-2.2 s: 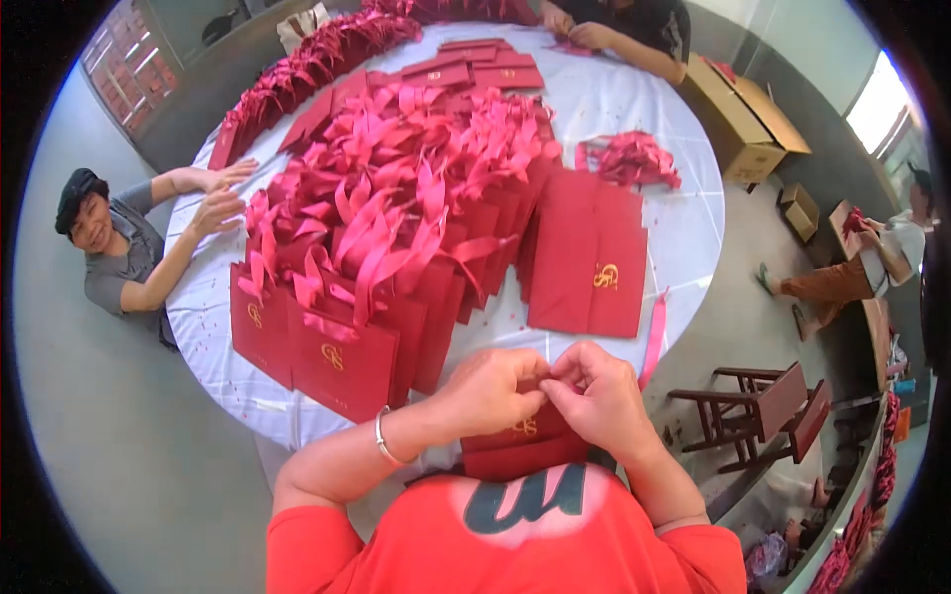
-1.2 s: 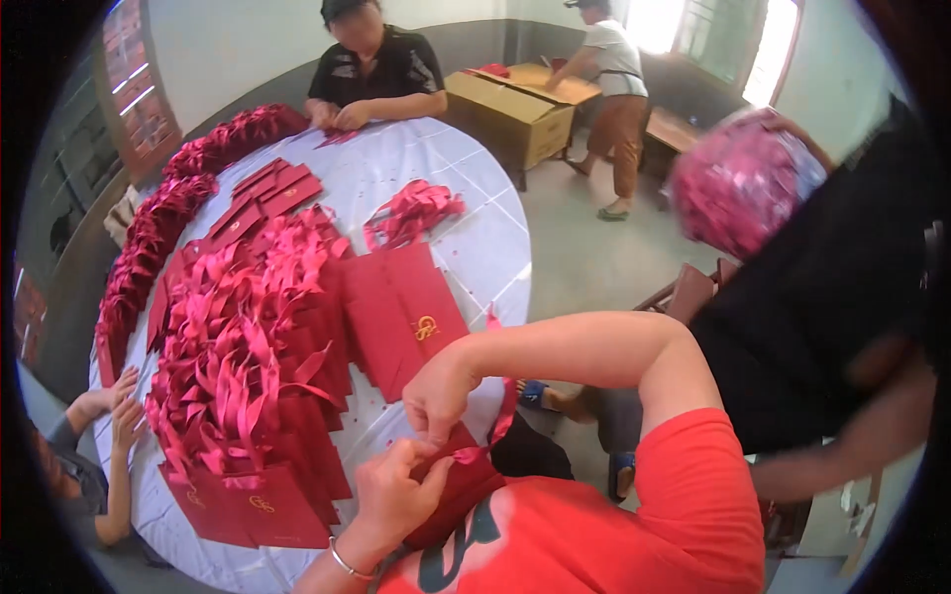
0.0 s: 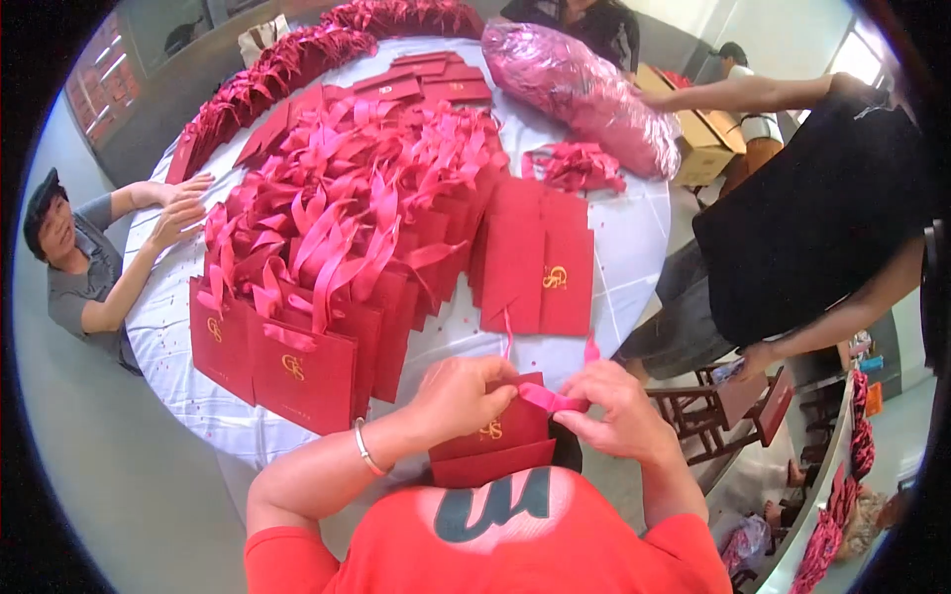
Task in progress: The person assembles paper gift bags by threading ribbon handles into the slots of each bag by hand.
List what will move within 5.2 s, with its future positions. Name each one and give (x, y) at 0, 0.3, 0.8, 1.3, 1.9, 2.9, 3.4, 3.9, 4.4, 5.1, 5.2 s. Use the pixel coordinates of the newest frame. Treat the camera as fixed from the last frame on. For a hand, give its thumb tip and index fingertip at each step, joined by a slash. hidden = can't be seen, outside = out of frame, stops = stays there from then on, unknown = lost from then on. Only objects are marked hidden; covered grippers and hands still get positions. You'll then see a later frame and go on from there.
red paper gift bag: (496, 443) (493, 438) (494, 431) (500, 428) (509, 420) (519, 423) stops
pink satin ribbon: (553, 399) (587, 412) (598, 377) (533, 381) (513, 340) (520, 345) (519, 356) (510, 355) stops
left hand: (512, 392)/(509, 377) (517, 389)/(511, 376) (513, 383)/(509, 374) (508, 382)/(508, 361) (495, 381)/(494, 370) (479, 388)/(503, 373) (481, 398)/(489, 392) (472, 391)/(490, 388) (490, 402)/(503, 395) (505, 401)/(506, 399) (505, 401)/(505, 400)
right hand: (561, 418)/(572, 402) (627, 443)/(619, 426) (667, 368)/(666, 351) (537, 363)/(534, 350) (539, 373)/(544, 362) (551, 371)/(555, 366) (555, 378)/(558, 373) (534, 379)/(539, 370) stops

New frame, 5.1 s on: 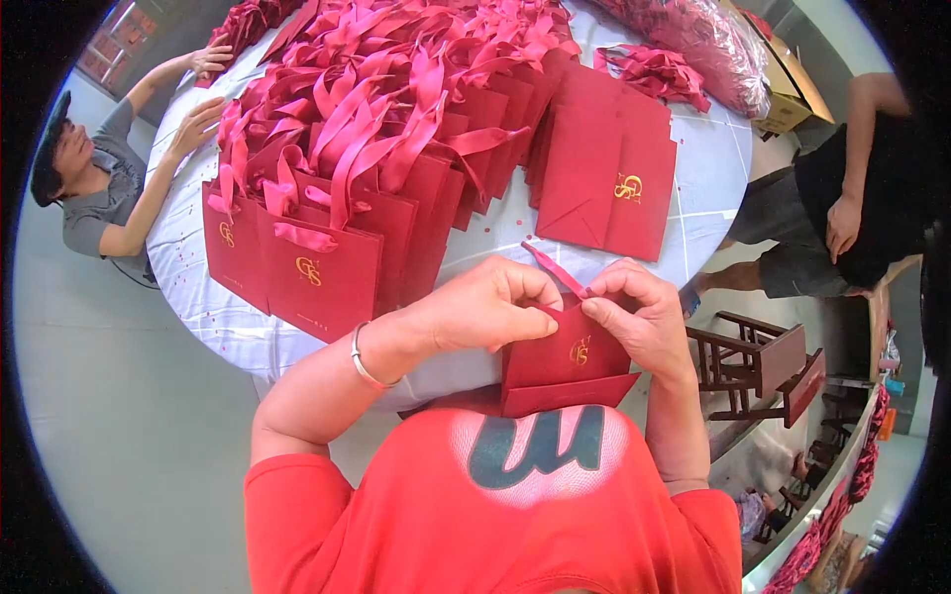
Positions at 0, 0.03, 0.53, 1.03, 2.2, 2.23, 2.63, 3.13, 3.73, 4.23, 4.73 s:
red paper gift bag: (568, 361) (568, 361) (565, 357) (564, 358) (539, 365) (539, 366) (566, 367) (571, 375) (571, 366) stops
pink satin ribbon: (560, 273) (560, 273) (563, 271) (570, 271) (570, 270) (570, 270) (584, 325) (615, 332) (603, 327) (608, 330) (604, 355)
left hand: (555, 328)/(556, 325) (555, 328)/(556, 327) (552, 322)/(540, 316) (544, 330)/(546, 313) (532, 316)/(550, 300) (531, 317)/(550, 301) (543, 320)/(552, 307) (550, 334)/(548, 312) (548, 334)/(563, 311) stops
right hand: (586, 306)/(592, 297) (586, 306)/(593, 297) (586, 307)/(591, 295) (594, 324)/(603, 310) (557, 331)/(562, 325) (557, 328)/(562, 323) (572, 296)/(575, 292) (562, 322)/(545, 302) (626, 280)/(626, 277) (631, 339)/(643, 330) (652, 338)/(671, 340)

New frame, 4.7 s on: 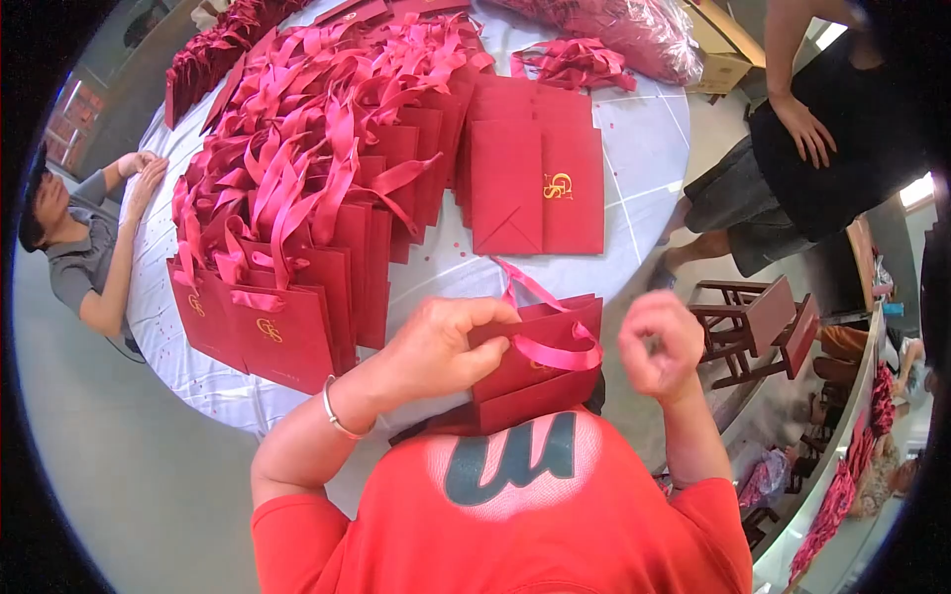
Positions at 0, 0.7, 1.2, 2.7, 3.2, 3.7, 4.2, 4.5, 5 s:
red paper gift bag: (535, 371) (524, 379) (510, 380) (519, 380) (522, 382) (599, 332) (478, 302) (493, 316) (523, 326)
pink satin ribbon: (565, 356) (562, 366) (556, 364) (524, 296) (522, 288) (643, 189) (523, 187) (516, 207) (492, 192)
left hand: (499, 343)/(514, 324) (503, 346)/(523, 326) (505, 339)/(518, 320) (489, 338)/(505, 314) (491, 325)/(481, 282) (475, 279)/(479, 271) (464, 277)/(447, 230) (469, 296)/(437, 218) (491, 332)/(477, 256)
right hand: (611, 329)/(630, 328) (523, 287)/(525, 280) (507, 267)/(521, 265) (605, 302)/(612, 294) (580, 335)/(584, 339) (654, 277)/(665, 258) (573, 245)/(584, 237) (551, 279)/(569, 239) (501, 237)/(504, 174)

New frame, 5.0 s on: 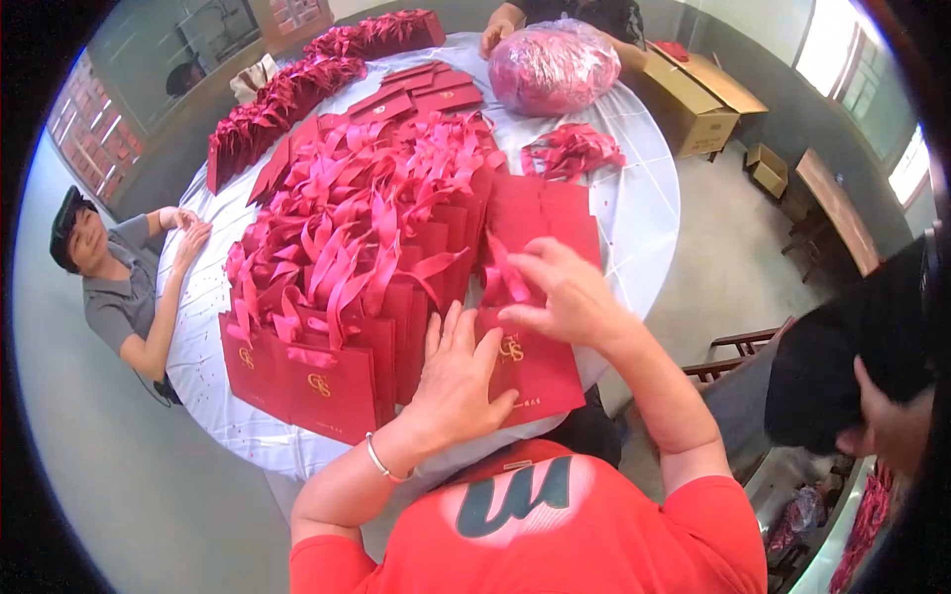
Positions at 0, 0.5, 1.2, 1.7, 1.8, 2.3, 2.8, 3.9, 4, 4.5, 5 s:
red paper gift bag: (528, 368) (524, 363) (524, 363) (524, 363) (524, 363) (524, 363) (524, 363) (524, 363) (524, 363) (531, 356) (506, 368)
pink satin ribbon: (505, 275) (500, 274) (500, 274) (500, 274) (500, 274) (500, 274) (500, 274) (500, 274) (500, 274) (498, 269) (488, 288)
pink satin ribbon: hidden (588, 164) (565, 131) (592, 124) (608, 132) (603, 270) (607, 286) (628, 346) (534, 376) hidden hidden
left hand: (508, 393)/(495, 328) (530, 382)/(523, 329) (528, 380)/(524, 330) (527, 381)/(523, 332) (528, 380)/(522, 329) (518, 362)/(505, 317) (520, 382)/(519, 368) (529, 377)/(524, 401) (533, 381)/(527, 402) (517, 329)/(521, 304) (503, 327)/(511, 326)
right hand: (514, 312)/(514, 259) (592, 172)/(592, 168) (554, 100)/(553, 106) (601, 63)/(590, 54) (609, 61)/(598, 54) (535, 343)/(541, 335) (530, 374)/(539, 366) (534, 393)/(536, 371) (538, 392)/(540, 373) (532, 395)/(533, 384) (541, 397)/(544, 384)

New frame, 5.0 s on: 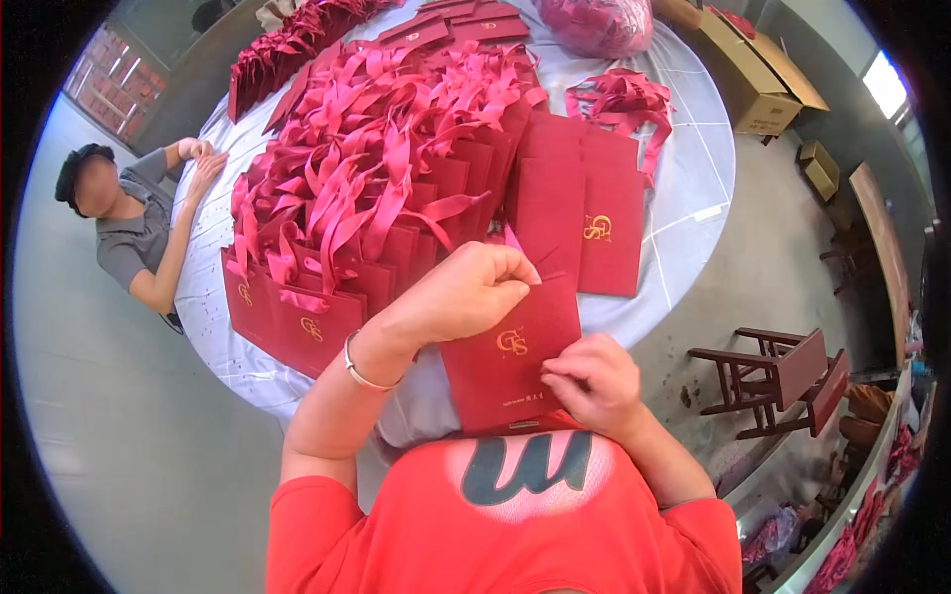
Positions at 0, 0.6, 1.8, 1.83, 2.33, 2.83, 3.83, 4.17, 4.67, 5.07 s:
red paper gift bag: (510, 350) (494, 371) (504, 377) (504, 376) (494, 374) (492, 374) (505, 410) (499, 406) (503, 400) (493, 394)
pink satin ribbon: (511, 239) (503, 259) (502, 260) (503, 260) (497, 257) (498, 257) (506, 284) (508, 287) stops
pink satin ribbon: hidden (548, 305) hidden hidden (552, 331) (548, 326) (577, 361) (568, 368) (551, 309) (558, 301)
left hand: (521, 286)/(530, 286) (539, 313)/(541, 324) (546, 335)/(536, 337) (545, 333)/(534, 335) (535, 311)/(531, 325) (540, 313)/(533, 328) (545, 353)/(542, 340) (541, 355)/(538, 340) (546, 361)/(543, 347) (544, 363)/(553, 345)
right hand: (551, 372)/(556, 360) (567, 317)/(571, 307) (580, 322)/(590, 310) (585, 322)/(596, 310) (562, 341)/(566, 335) (558, 339)/(564, 334) (557, 331)/(547, 325) (545, 337)/(534, 322) (534, 238)/(537, 226) (586, 264)/(587, 257)

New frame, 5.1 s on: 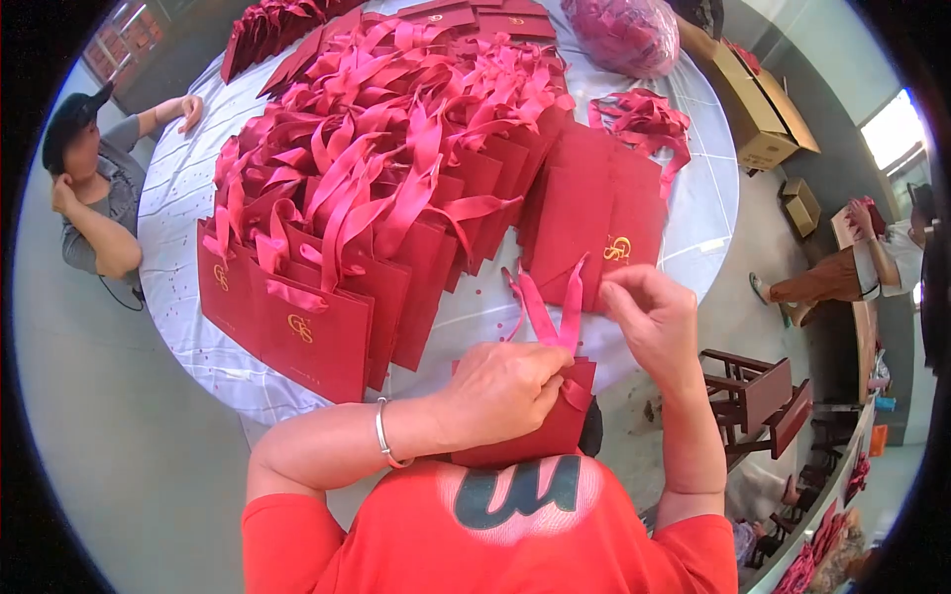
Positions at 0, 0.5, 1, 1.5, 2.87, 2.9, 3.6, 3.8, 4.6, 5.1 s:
pink satin ribbon: (572, 319) (568, 325) (587, 384) (627, 406) (564, 317) stops
left hand: (553, 381)/(563, 363) (548, 366)/(554, 354) (556, 369)/(546, 350) (551, 363)/(544, 351) (507, 360)/(527, 347) (507, 360)/(528, 348) (524, 359)/(525, 368) (533, 366)/(531, 377) (529, 374)/(531, 373) (529, 376)/(527, 376)
right hand: (605, 285)/(607, 278) (584, 398)/(603, 353) (604, 387)/(608, 356) (700, 442)/(698, 430) (579, 351)/(586, 345) (580, 353)/(588, 347) (582, 344)/(590, 338) (582, 347)/(589, 340) (572, 356)/(582, 348) (574, 357)/(585, 350)

